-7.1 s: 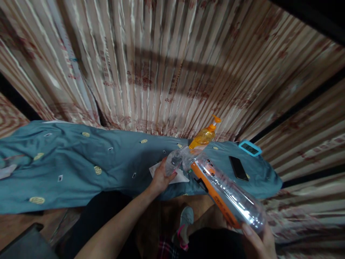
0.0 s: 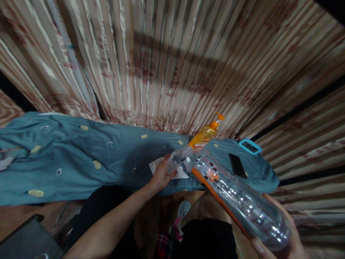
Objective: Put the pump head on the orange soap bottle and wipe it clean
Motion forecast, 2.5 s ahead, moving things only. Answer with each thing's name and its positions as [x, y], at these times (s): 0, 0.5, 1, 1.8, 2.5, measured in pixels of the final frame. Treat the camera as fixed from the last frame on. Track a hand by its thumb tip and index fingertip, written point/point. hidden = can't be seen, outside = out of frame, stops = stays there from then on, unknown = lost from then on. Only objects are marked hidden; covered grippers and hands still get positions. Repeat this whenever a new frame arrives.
right hand: [235, 233]/[259, 184] [247, 229]/[265, 198] [252, 225]/[266, 196] [249, 228]/[267, 196] [252, 227]/[268, 197]

